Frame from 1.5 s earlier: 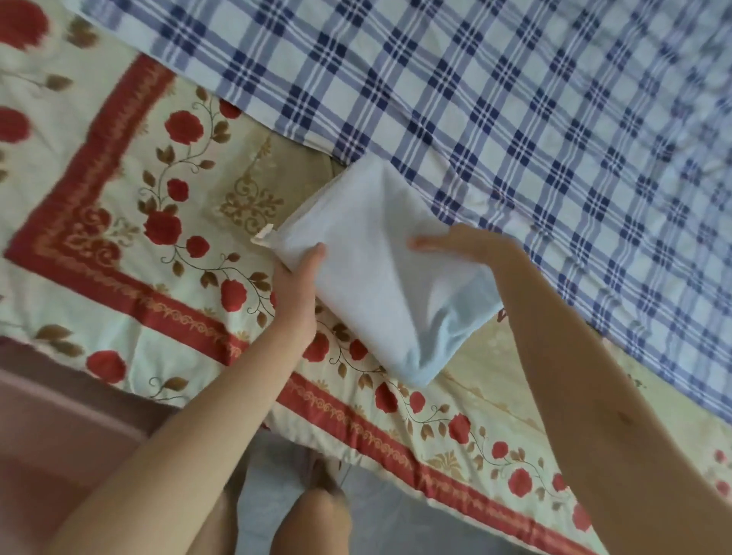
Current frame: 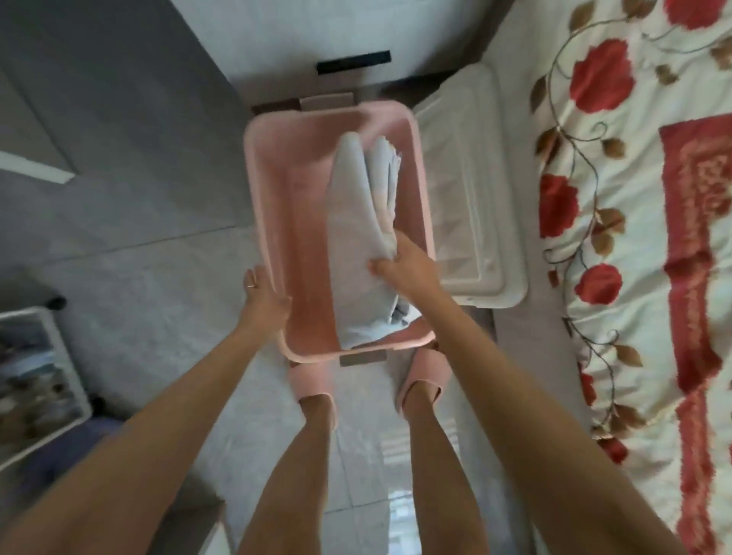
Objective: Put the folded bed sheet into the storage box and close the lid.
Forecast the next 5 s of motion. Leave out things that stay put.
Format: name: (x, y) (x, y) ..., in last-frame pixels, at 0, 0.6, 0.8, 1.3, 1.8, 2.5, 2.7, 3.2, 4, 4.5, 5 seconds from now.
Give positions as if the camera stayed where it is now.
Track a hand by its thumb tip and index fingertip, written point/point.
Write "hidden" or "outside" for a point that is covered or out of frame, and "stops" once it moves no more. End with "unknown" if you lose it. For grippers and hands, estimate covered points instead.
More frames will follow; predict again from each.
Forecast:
folded pale blue bed sheet: (366, 243) (349, 254) (354, 255) (360, 256) (360, 256) hidden hidden hidden hidden hidden hidden
white plastic box lid: (469, 192) (469, 192) (469, 192) (465, 182) (448, 185) (369, 190) (368, 253) (357, 240) (354, 230) stops
left hand: (287, 299)/(260, 270) (280, 310)/(261, 274) (280, 311)/(262, 273) (317, 296)/(286, 264) (321, 319)/(275, 293) (293, 275)/(274, 279) (286, 290)/(266, 314) (304, 294)/(273, 301) (308, 300)/(279, 294) (330, 260)/(250, 212) (332, 257)/(248, 210)
right hand: (366, 260)/(378, 231) (391, 275)/(399, 238) (391, 312)/(379, 299) (481, 251)/(522, 216) (463, 231)/(478, 226) (505, 246)/(522, 245) (471, 274)/(472, 267) (432, 262)/(446, 248) (428, 260)/(448, 230) (322, 143)/(329, 77) (318, 131)/(301, 105)

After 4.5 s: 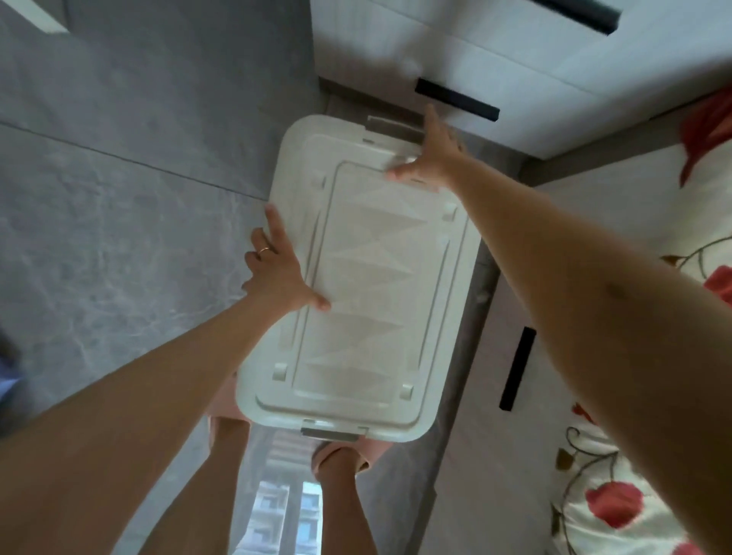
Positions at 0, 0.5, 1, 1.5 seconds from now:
left hand: (329, 305)/(265, 207) (333, 303)/(263, 204) (331, 307)/(268, 207) (311, 362)/(265, 298)
right hand: (387, 173)/(431, 106) (390, 159)/(385, 118) (400, 199)/(385, 174) (364, 425)/(374, 431)

